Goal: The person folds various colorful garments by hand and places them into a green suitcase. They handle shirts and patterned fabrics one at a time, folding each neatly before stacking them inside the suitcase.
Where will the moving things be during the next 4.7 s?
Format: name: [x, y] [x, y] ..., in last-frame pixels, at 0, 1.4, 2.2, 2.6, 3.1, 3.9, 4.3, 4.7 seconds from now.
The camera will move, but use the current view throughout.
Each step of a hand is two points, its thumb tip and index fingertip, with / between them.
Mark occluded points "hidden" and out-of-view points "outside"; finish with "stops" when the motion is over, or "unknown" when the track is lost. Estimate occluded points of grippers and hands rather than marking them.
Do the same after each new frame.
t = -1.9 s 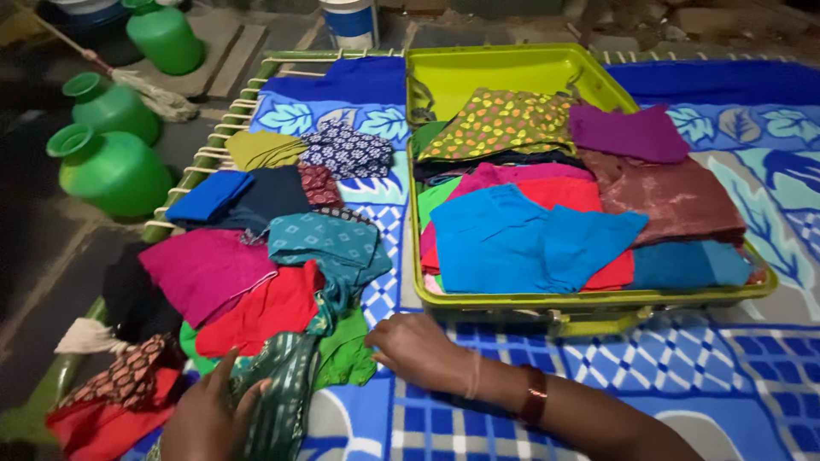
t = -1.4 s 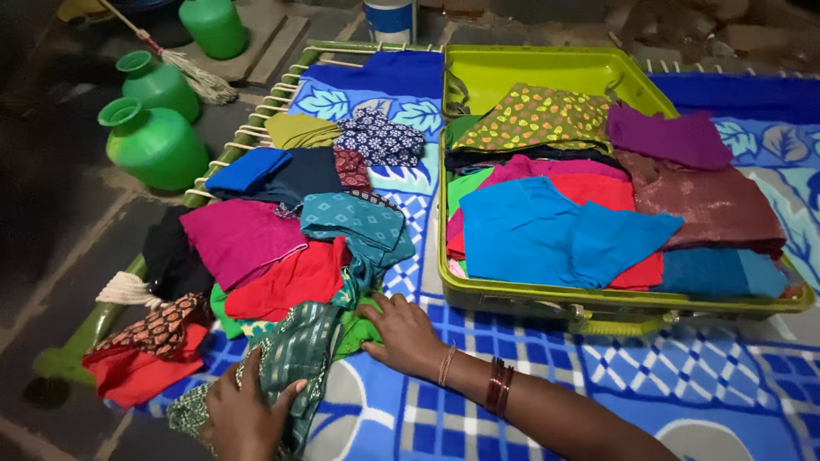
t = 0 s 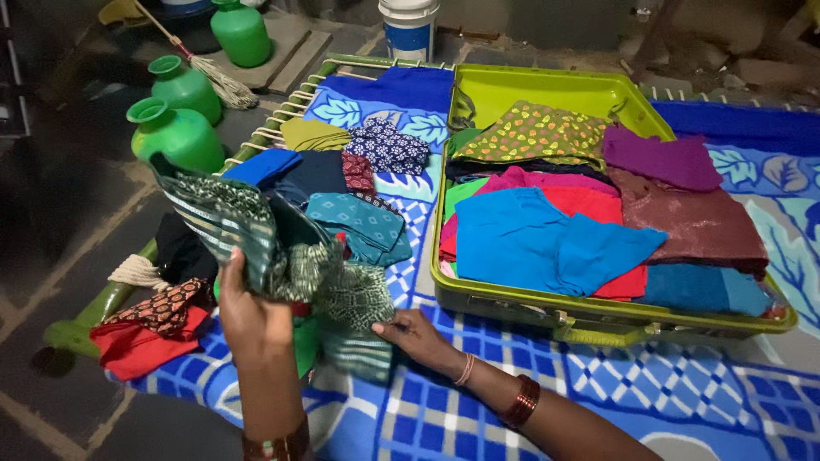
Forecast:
dark green patterned blouse: [288, 256] [298, 282] [301, 297] [317, 323] [310, 323] [353, 192] [350, 337] [358, 359]
left hand: [234, 253]/[232, 233] [217, 311]/[151, 298] [300, 252]/[293, 242] [301, 311]/[303, 302] [375, 308]/[384, 272] [273, 98]/[256, 79] [247, 394]/[249, 365] [314, 460]/[311, 439]
right hand: [379, 331]/[404, 334] [393, 339]/[378, 297] [382, 332]/[380, 334] [389, 329]/[371, 320] [391, 311]/[374, 314] [441, 140]/[445, 124] [466, 398]/[453, 392] [396, 403]/[387, 385]

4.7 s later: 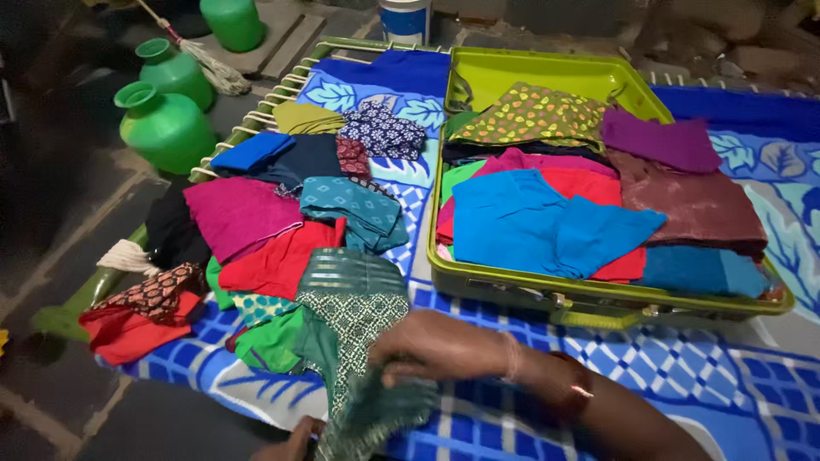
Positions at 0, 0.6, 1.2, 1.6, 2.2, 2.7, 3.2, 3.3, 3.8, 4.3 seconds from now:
dark green patterned blouse: [356, 346] [356, 358] [387, 364] [444, 370] [499, 379] [523, 380] [568, 383] [573, 378] [586, 354] [571, 311]
left hand: [313, 448]/[310, 428] [323, 440]/[313, 409] outside/[444, 421] [445, 386]/[443, 335] [506, 392]/[524, 333] [497, 369]/[517, 349] [522, 366]/[551, 344] [510, 367]/[540, 346] [505, 375]/[513, 344] [466, 316]/[459, 285]
right hand: [395, 386]/[386, 368] [384, 357]/[397, 363] [449, 391]/[435, 397] [491, 401]/[515, 402] [535, 399]/[530, 380] [573, 390]/[559, 366] [625, 383]/[600, 350] [630, 372]/[608, 342] [685, 344]/[664, 309] [687, 296]/[688, 275]

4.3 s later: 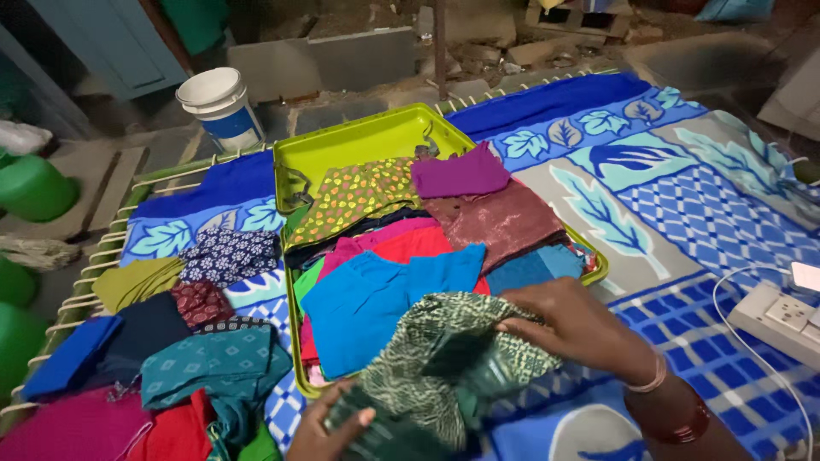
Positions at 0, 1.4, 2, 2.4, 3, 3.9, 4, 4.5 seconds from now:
dark green patterned blouse: [442, 368] [470, 206] [471, 210] [474, 210] [464, 211] [461, 206] [457, 206] [454, 211]
left hand: [365, 412]/[351, 379] [477, 254]/[444, 233] [472, 259]/[461, 236] [482, 256]/[471, 241] [488, 264]/[469, 240] [492, 270]/[481, 250] [495, 289]/[488, 266] [309, 326]/[306, 316]
right hand: [501, 328]/[498, 305] [425, 210]/[420, 185] [424, 221]/[425, 193] [431, 196]/[437, 175] [420, 186]/[460, 164] [439, 179]/[449, 154] [441, 189]/[445, 168] [341, 325]/[337, 303]

